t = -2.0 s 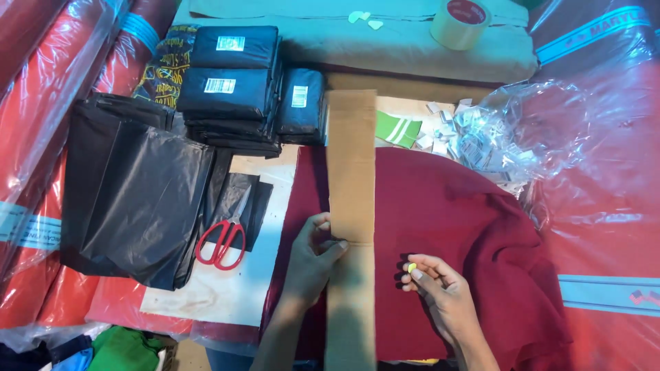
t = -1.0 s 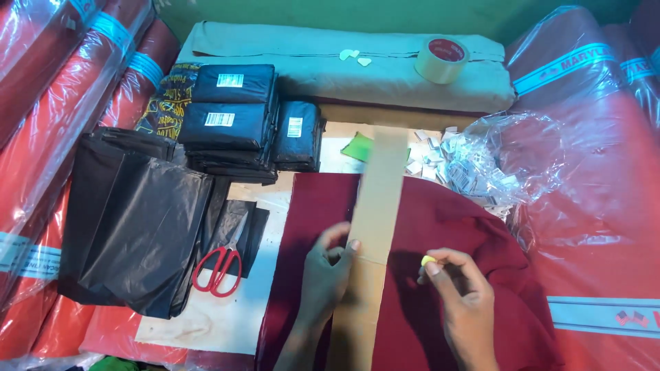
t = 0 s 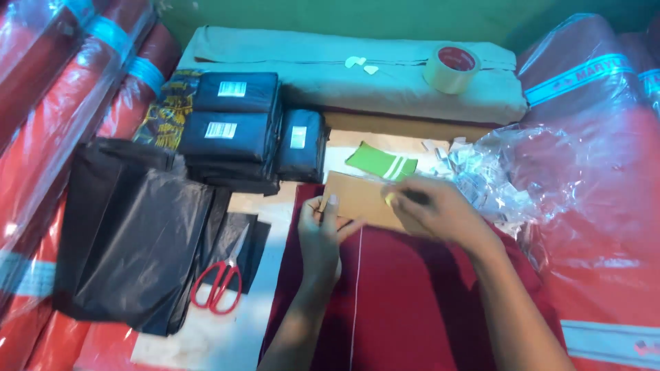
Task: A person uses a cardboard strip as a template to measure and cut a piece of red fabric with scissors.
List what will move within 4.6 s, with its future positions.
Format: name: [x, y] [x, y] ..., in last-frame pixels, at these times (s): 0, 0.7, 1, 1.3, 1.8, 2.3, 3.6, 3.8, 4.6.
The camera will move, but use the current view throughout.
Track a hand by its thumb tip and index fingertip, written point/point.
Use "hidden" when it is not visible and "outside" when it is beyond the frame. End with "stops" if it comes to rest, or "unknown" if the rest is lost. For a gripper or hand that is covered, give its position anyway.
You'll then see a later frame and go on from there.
cardboard strip: [373, 202] [387, 157] stops
yellow tailor's chalk: [389, 198] [380, 155] stops
dark red fabric: [407, 289] [407, 289] [409, 289] [419, 288] [417, 290] [418, 298] [416, 290] [415, 293] [412, 287]
left hand: [335, 197]/[334, 200] [304, 251]/[304, 240] [291, 284]/[279, 264] [307, 285]/[295, 267] [299, 287]/[291, 262] [300, 289]/[289, 286] [299, 333]/[290, 319] [298, 339]/[286, 329] [350, 270]/[348, 247]
right hand: [396, 205]/[387, 190] [407, 189]/[406, 174] [446, 287]/[458, 262] [451, 273]/[456, 246] [401, 300]/[413, 264] [389, 341]/[403, 295] outside outside [385, 291]/[393, 262]

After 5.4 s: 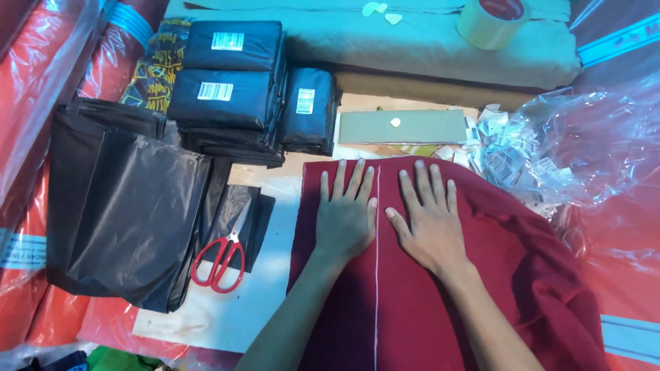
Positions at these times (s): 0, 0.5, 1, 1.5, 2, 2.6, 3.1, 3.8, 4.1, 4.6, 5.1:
dark red fabric: [425, 268] [424, 263] [432, 245] [429, 246] [430, 246] [429, 249] [429, 252] [427, 254] [425, 253] [432, 253] [431, 255]
left hand: [372, 199]/[372, 169] [364, 166]/[360, 158] [372, 137]/[375, 130] [363, 154]/[377, 126] [297, 280]/[286, 270] [290, 298]/[272, 285] [277, 312]/[271, 320] [287, 301]/[271, 285] [288, 296]/[281, 293] [297, 303]/[294, 301] [301, 288]/[280, 274]
right hand: [388, 210]/[399, 176] [451, 173]/[459, 164] [454, 155]/[471, 140] [379, 260]/[395, 220] [407, 348]/[409, 337] [403, 363]/[407, 352] [409, 370]/[409, 362] [565, 327]/[577, 308] [533, 291]/[555, 292] [598, 286]/[613, 242] [472, 293]/[497, 259]

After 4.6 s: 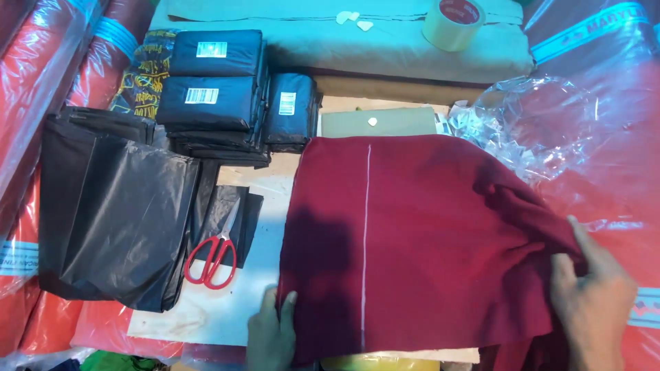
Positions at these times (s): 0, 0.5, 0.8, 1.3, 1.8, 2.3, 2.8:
left hand: [290, 295]/[287, 295] [294, 279]/[272, 267] [346, 239]/[341, 206] [357, 184]/[353, 158] [358, 172]/[351, 145] [341, 178]/[336, 148] [352, 282]/[341, 241]
right hand: [562, 258]/[572, 217] [450, 269]/[469, 236] [414, 263]/[426, 229] [397, 200]/[408, 172] [380, 176]/[389, 151] [385, 199]/[400, 171] [384, 293]/[397, 253]

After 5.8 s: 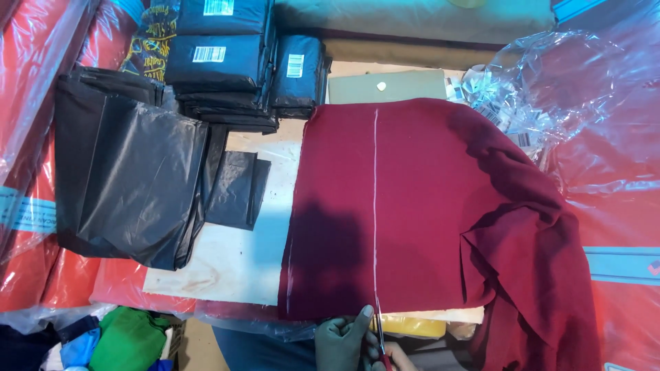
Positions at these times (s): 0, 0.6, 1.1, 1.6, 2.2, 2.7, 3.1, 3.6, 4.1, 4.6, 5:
red-handled scissors: [383, 345] [380, 350] [378, 348] [380, 347] [381, 346] [382, 344] [381, 338] [387, 366] [418, 311] [425, 310] [420, 296]
left hand: [370, 306]/[371, 334] [370, 306]/[370, 335] [371, 304]/[371, 334] [372, 305]/[369, 332] [371, 300]/[369, 336] [372, 302]/[364, 336] [355, 301]/[363, 342] [278, 310]/[265, 321] [289, 306]/[288, 310] [280, 314]/[279, 316] [280, 310]/[277, 312]
right hand: [376, 364]/[371, 354] [381, 348]/[369, 358] [377, 366]/[368, 355] [370, 354]/[365, 353] [366, 335]/[363, 348] [376, 354]/[365, 351] [374, 349]/[371, 341] [399, 370]/[397, 362] [405, 317]/[403, 314] [412, 315]/[412, 312] [402, 312]/[422, 293]

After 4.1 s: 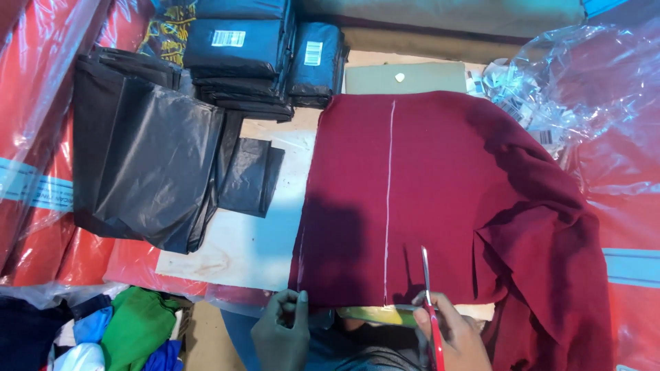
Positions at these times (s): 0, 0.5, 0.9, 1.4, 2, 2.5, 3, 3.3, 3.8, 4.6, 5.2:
red-handled scissors: [431, 307] [438, 306] [434, 292] [431, 295] [432, 301] [443, 283] [435, 285] [438, 278] [432, 231] [459, 197] [461, 197]
left hand: [302, 295]/[300, 298] [293, 302]/[291, 304] [292, 298]/[289, 300] [291, 298]/[289, 305] [287, 290]/[282, 283] [300, 281]/[297, 281] [296, 277]/[295, 276] [297, 274]/[294, 276] [296, 276]/[282, 263] [387, 184]/[384, 146] [371, 129]/[366, 98]
right hand: [418, 312]/[415, 309] [425, 310]/[424, 308] [414, 307]/[435, 290] [432, 314]/[435, 274] [433, 319]/[438, 281] [444, 301]/[449, 265] [434, 302]/[440, 267] [434, 294]/[441, 262] [417, 246]/[438, 213] [449, 204]/[450, 181] [448, 206]/[450, 182]

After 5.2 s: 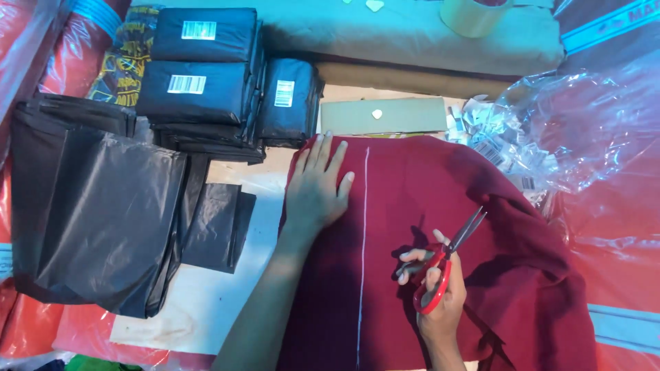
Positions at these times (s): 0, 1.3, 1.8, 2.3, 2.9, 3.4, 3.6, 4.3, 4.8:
left hand: [350, 174]/[344, 141] [297, 139]/[296, 148] [306, 154]/[294, 146] [309, 141]/[297, 149] [299, 143]/[293, 139] [300, 151]/[298, 147] [333, 178]/[312, 152] [335, 199]/[313, 161] [365, 235]/[361, 195]

